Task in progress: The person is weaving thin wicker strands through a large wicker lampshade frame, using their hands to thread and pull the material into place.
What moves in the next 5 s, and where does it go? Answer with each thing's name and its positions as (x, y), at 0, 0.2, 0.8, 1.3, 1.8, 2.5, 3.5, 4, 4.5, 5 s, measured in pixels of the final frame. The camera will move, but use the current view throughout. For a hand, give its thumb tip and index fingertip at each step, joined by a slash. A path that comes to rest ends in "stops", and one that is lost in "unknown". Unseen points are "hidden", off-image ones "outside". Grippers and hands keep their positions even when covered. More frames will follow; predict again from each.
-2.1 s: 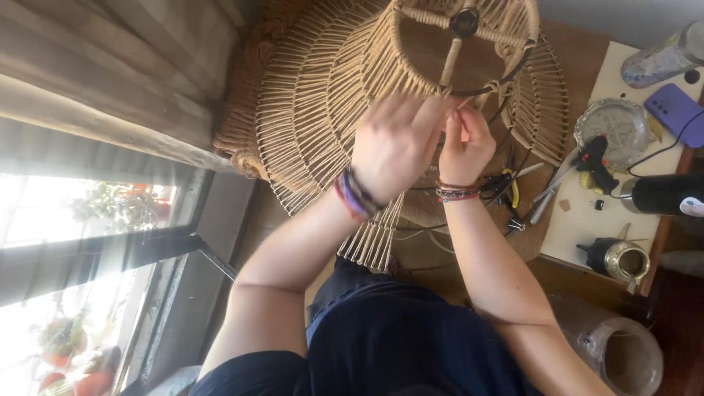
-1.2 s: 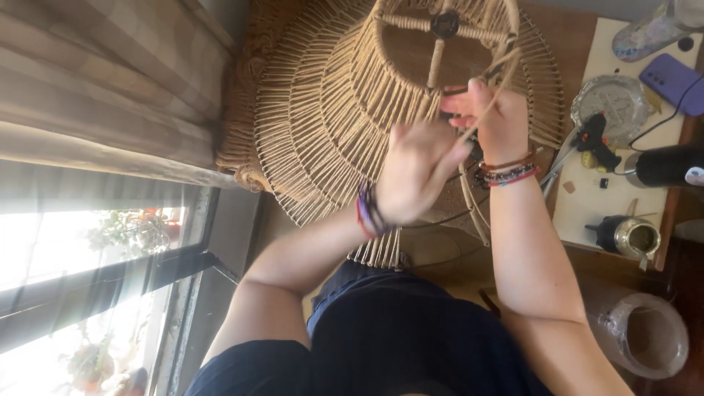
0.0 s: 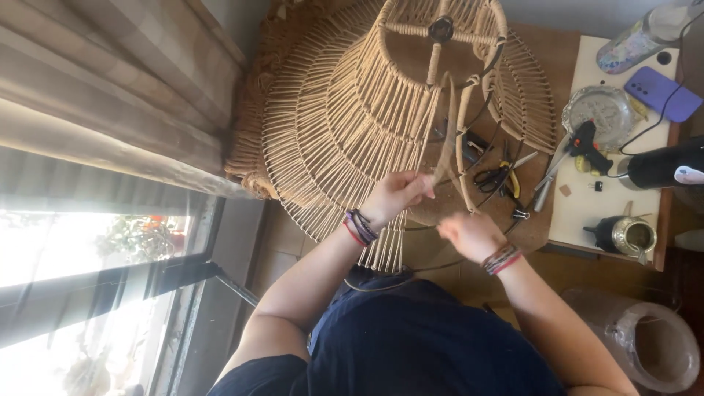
thin tan wicker strand: (442, 165) (450, 212) (468, 195) (460, 185) (438, 212) (475, 192) (453, 205) (408, 108) (420, 106) (531, 61)
left hand: (422, 181)/(427, 194) (428, 196)/(417, 184) (437, 208)/(427, 188) (428, 201)/(412, 182) (433, 187)/(434, 190) (425, 193)/(406, 145) (419, 145)/(422, 110) (441, 132)/(440, 113) (407, 178)/(413, 149) (408, 130)/(419, 144)
right hand: (443, 232)/(444, 233) (488, 189)/(480, 223) (453, 219)/(442, 203) (485, 190)/(451, 172) (445, 233)/(443, 224) (455, 212)/(447, 190) (455, 232)/(456, 228) (415, 89)/(404, 102) (419, 132)/(409, 123) (564, 147)/(547, 152)

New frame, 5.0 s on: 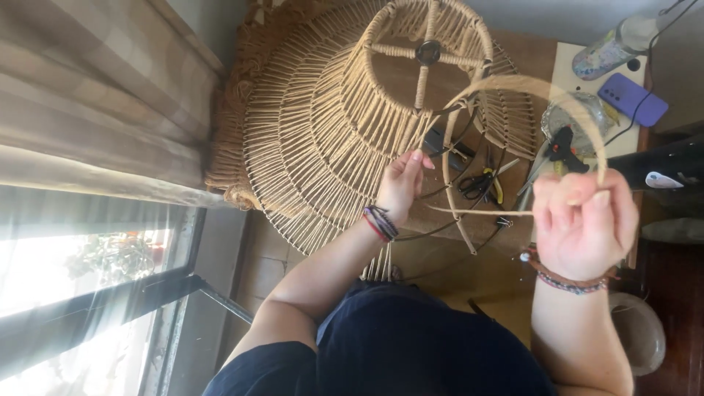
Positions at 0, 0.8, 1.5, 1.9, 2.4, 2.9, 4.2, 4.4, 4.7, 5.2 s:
thin tan wicker strand: (550, 93) (426, 183) (447, 210) (434, 225) (430, 227) (450, 191) (429, 210) (445, 224) (415, 176) (417, 160)
left hand: (417, 152)/(428, 166) (420, 175)/(428, 199) (427, 201)/(408, 202) (423, 199)/(414, 197) (424, 187)/(430, 223) (437, 214)/(423, 218) (398, 183)/(419, 179) (408, 194)/(423, 204) (411, 196)/(426, 198) (415, 168)/(430, 178)
right hand: (594, 190)/(579, 197) (442, 230)/(439, 234) (482, 198)/(471, 228) (461, 217)/(451, 235) (445, 250)/(454, 255) (452, 219)/(434, 199) (421, 201)/(425, 206) (443, 273)/(454, 278) (442, 104)/(433, 87) (427, 94)/(433, 96)

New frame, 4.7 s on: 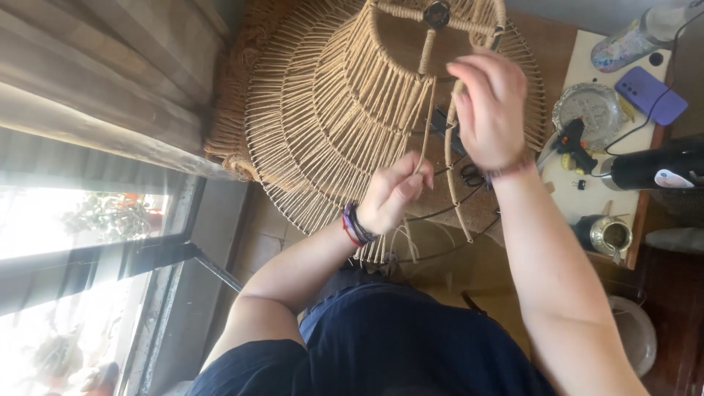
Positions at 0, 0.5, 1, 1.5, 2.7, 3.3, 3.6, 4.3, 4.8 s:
thin tan wicker strand: (421, 160) (424, 146) (411, 134) (436, 208) (423, 206) (425, 189) (417, 205) (431, 201) (435, 218)
left hand: (415, 180)/(431, 183) (421, 154)/(435, 166) (412, 137)/(424, 156) (421, 131)/(439, 147) (407, 184)/(413, 212) (420, 194)/(405, 213) (414, 190)/(416, 220) (414, 210)/(395, 218) (414, 210)/(393, 212)
right hand: (456, 85)/(449, 66) (441, 75)/(447, 77) (407, 138)/(419, 118) (411, 135)/(423, 118) (434, 229)/(435, 238) (424, 181)/(421, 171) (439, 228)/(431, 229) (439, 186)/(426, 185) (474, 170)/(452, 199)

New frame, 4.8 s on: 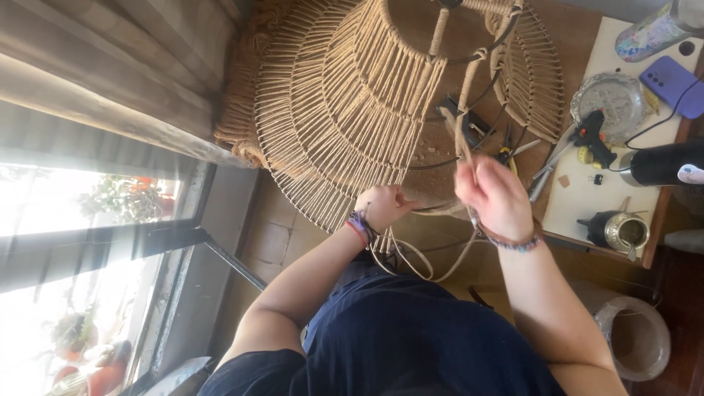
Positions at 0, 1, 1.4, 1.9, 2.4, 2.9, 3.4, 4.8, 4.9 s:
thin tan wicker strand: (442, 211) (426, 214) (431, 180) (419, 183) (441, 206) (417, 196) (424, 191) (425, 194) (440, 210)
left hand: (421, 203)/(399, 205) (404, 183)/(414, 202) (416, 189)/(400, 195) (413, 191)/(401, 196) (425, 200)/(412, 205) (395, 168)/(409, 184) (401, 159)/(413, 160) (420, 201)/(407, 213) (419, 206)/(405, 209)
right hand: (484, 164)/(460, 193) (448, 151)/(440, 148) (450, 109)/(435, 113) (443, 153)/(423, 136) (466, 150)/(434, 138) (449, 224)/(433, 210) (395, 158)/(403, 168) (439, 186)/(426, 178) (462, 157)/(446, 156)

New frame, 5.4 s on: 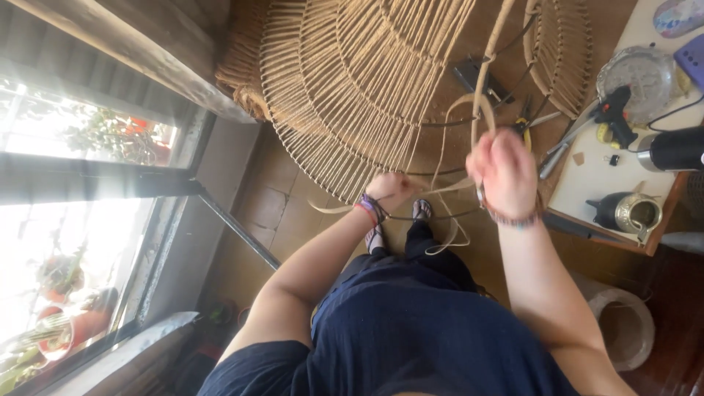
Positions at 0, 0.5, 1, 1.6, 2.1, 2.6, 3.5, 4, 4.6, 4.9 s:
thin tan wicker strand: (445, 189) (441, 189) (440, 171) (432, 199) (428, 189) (423, 231) (400, 162) (406, 177) (420, 189) (436, 208)
left hand: (415, 189)/(407, 190) (421, 193)/(409, 193) (423, 188)/(413, 204) (420, 191)/(417, 191) (419, 183)/(419, 194) (409, 181)/(400, 183) (395, 178)/(404, 185) (401, 181)/(402, 178) (402, 176)/(410, 176) (432, 167)/(438, 169)
right hand: (501, 139)/(485, 150) (476, 128)/(466, 150) (483, 69)/(467, 91) (447, 192)/(444, 205) (443, 197)/(443, 204) (455, 207)/(445, 216) (412, 132)/(420, 126) (418, 132)/(423, 128) (418, 165)/(418, 164) (412, 181)/(412, 179)

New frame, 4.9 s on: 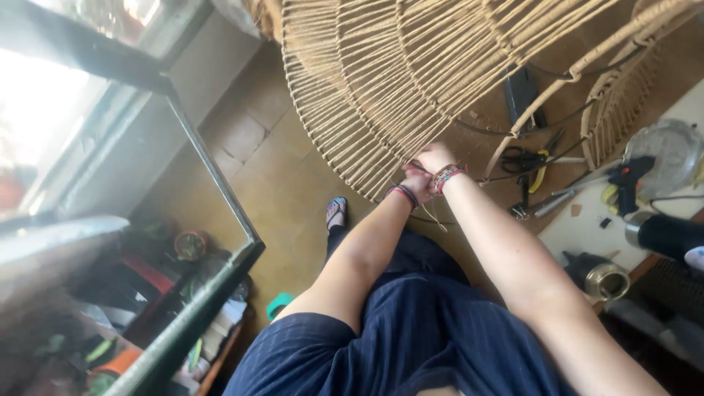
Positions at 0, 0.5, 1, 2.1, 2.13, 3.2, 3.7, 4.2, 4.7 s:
thin tan wicker strand: (424, 198) (421, 208) (402, 179) (422, 187) (418, 193) (420, 199) (412, 192) (386, 236) (388, 219)
left hand: (433, 155)/(438, 159) (419, 144)/(429, 147) (405, 167)/(398, 197) (414, 185)/(398, 200) (411, 194)/(392, 202) (411, 181)/(396, 201) (405, 182)/(394, 199) (374, 197)/(379, 199) (372, 199)/(379, 199)
right hand: (411, 162)/(411, 160) (453, 214)/(440, 230) (403, 223)/(402, 234) (413, 207)/(402, 198) (431, 190)/(420, 180) (428, 184)/(416, 187) (417, 202)/(406, 207) (406, 256)/(405, 249) (417, 210)/(411, 200)

